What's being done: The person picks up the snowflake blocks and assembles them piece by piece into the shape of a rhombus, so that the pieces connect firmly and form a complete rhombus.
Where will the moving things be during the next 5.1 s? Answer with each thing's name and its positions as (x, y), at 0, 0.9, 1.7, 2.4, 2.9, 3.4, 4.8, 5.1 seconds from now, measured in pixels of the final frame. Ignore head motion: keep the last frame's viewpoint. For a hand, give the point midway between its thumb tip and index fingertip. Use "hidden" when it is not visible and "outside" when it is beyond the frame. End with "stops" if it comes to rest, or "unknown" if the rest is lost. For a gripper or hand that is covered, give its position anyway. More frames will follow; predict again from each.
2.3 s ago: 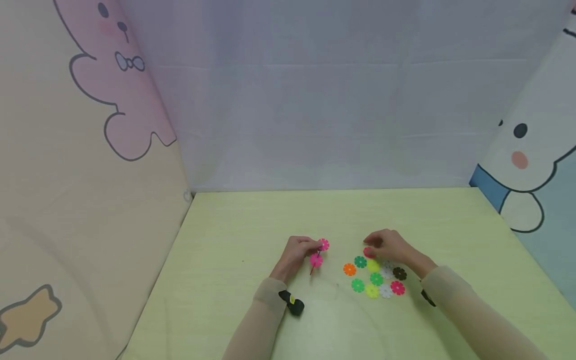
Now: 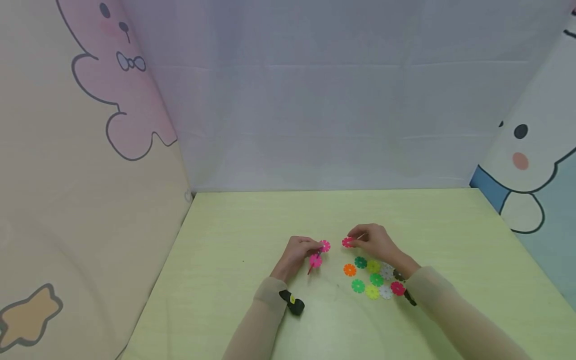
pinkish-red snowflake block: (347, 242) (334, 243) (332, 245) stops
right hand: (347, 242) (335, 245) (333, 247) (332, 248) (331, 248) (329, 245) (329, 241) (339, 241)

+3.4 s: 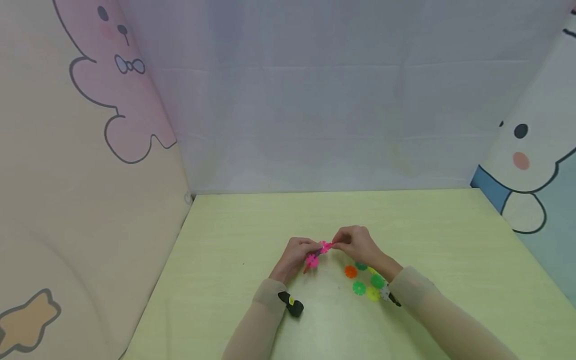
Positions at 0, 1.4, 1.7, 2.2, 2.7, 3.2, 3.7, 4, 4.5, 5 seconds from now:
chain of joined snowflake blocks: (314, 260) (325, 266) stops
teal snowflake block: (361, 266) (361, 266) (361, 266) (361, 266) (361, 263) (359, 252) (346, 240) (342, 240) (339, 240) (337, 241)
right hand: (330, 246) (329, 243) (340, 242) (358, 259) (358, 263) (356, 251) (345, 239) (341, 238) (337, 238) (336, 238)

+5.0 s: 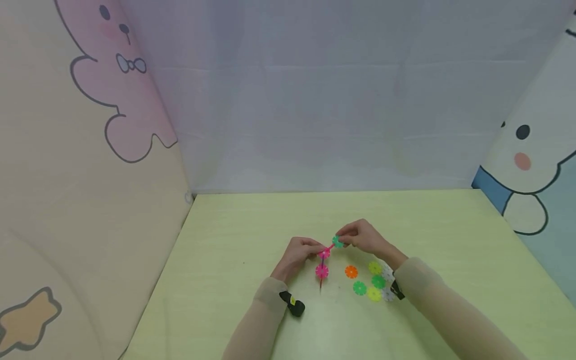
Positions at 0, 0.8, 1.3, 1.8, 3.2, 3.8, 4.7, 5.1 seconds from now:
white snowflake block: hidden hidden hidden hidden (390, 261) (390, 262) (390, 258) (373, 246)
right hand: (336, 238) (334, 239) (334, 237) (329, 239) (385, 260) (388, 263) (388, 258) (372, 246)

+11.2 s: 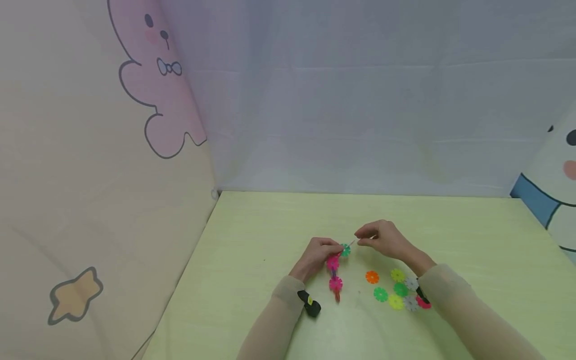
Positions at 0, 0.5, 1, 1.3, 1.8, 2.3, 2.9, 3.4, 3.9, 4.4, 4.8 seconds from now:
yellow snowflake block: (397, 275) (397, 275) (397, 275) (396, 274) (396, 273) (396, 269) (378, 245) (365, 237) (359, 236) stops
right hand: (356, 240) (381, 244) (393, 269) (394, 275) (394, 275) (395, 269) (376, 243) (364, 235) (359, 234) stops

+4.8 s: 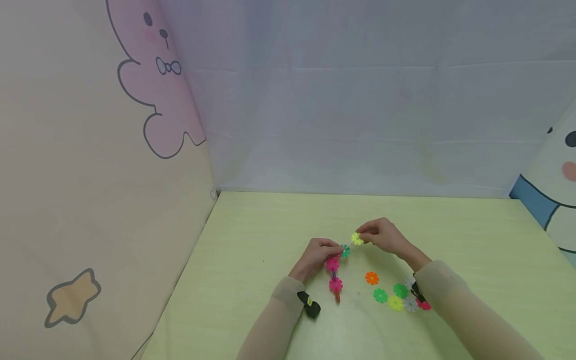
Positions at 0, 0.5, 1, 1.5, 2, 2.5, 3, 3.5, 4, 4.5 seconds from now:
chain of joined snowflake blocks: (336, 282) (335, 282) (335, 282) (334, 283) (338, 288) (340, 294) (347, 296) stops
pinkish-red snowflake block: (338, 257) (338, 258) (338, 258) (337, 259) (339, 263) (336, 270) stops
teal snowflake block: (345, 251) (345, 252) (345, 252) (345, 254) (344, 256) (339, 260) stops
white snowflake block: (350, 245) (350, 245) (350, 245) (349, 247) (348, 248) (342, 253) stops
yellow snowflake block: (357, 239) (357, 239) (356, 238) (355, 240) (352, 239) (345, 244) stops
right hand: (357, 235) (357, 234) (356, 234) (353, 235) (350, 235) (343, 239) (343, 239) (362, 258) (368, 278) (368, 271)

